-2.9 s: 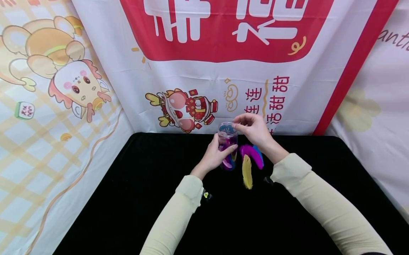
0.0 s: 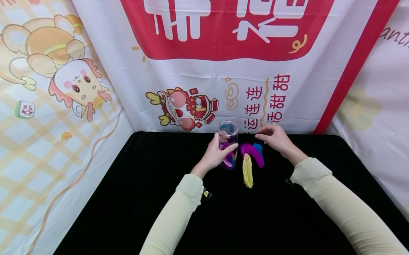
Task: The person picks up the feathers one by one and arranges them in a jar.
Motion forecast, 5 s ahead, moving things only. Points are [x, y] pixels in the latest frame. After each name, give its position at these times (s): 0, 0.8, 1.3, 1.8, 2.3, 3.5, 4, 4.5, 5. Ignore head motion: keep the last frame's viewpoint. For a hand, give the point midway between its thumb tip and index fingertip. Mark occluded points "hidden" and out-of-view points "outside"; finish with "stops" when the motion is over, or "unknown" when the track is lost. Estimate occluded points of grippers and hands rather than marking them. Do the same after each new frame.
right hand: [252, 135] [255, 139] [258, 143] [258, 146] [257, 149] [261, 146] [261, 144] [259, 143] [258, 140]

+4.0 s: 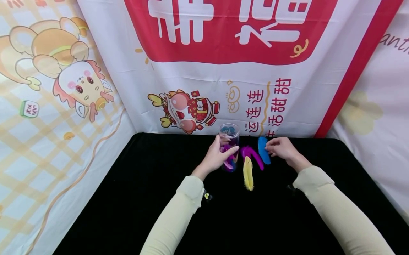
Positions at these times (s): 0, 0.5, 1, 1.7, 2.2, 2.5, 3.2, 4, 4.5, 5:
blue feather: [263, 151] [262, 148] [260, 145] [258, 141] [258, 139] [256, 136] [251, 131] [249, 126] [245, 117] [239, 112]
right hand: [262, 147] [260, 145] [259, 143] [257, 139] [255, 135] [253, 133] [249, 128] [248, 125] [245, 117] [239, 112]

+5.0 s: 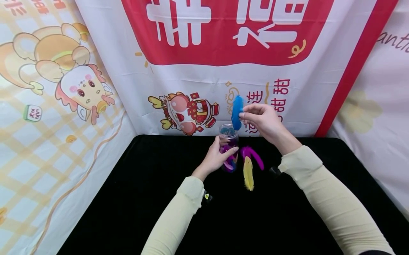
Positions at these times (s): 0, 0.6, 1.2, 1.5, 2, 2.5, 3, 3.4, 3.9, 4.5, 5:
blue feather: [237, 113] [233, 122] [232, 126] [231, 132] hidden hidden hidden hidden hidden hidden hidden
right hand: [237, 113] [234, 121] [233, 126] [232, 125] [232, 126] [236, 127] [240, 132] [244, 135] [247, 139] [249, 144] [250, 149]

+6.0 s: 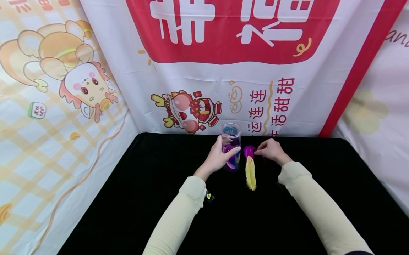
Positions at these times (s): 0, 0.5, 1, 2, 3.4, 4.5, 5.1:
magenta feather: [259, 153] [261, 153] [262, 155] [259, 154] [259, 151] [256, 139] [255, 133]
right hand: [253, 152] [253, 150] [254, 150] [257, 150] [257, 144] [254, 132] [254, 127]

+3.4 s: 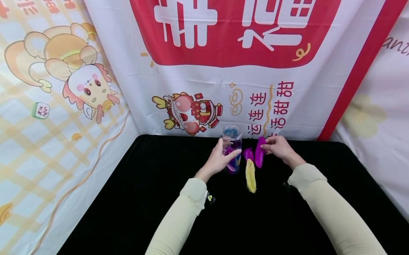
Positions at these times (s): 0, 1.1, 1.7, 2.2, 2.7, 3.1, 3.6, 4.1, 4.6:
magenta feather: [259, 152] [257, 141] [256, 134] [254, 130] [251, 128] [250, 126] [248, 122] [245, 121] [243, 118]
right hand: [257, 146] [254, 134] [255, 128] [253, 125] [250, 122] [250, 120] [248, 116] [244, 115] [241, 111]

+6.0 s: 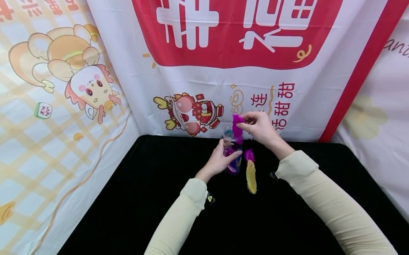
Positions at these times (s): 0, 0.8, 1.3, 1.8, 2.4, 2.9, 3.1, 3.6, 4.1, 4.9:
magenta feather: [238, 130] [235, 146] stops
right hand: [234, 123] [233, 129] [236, 128] [241, 130] [245, 135] [247, 140] [248, 141] [249, 142] [247, 146] [247, 151]

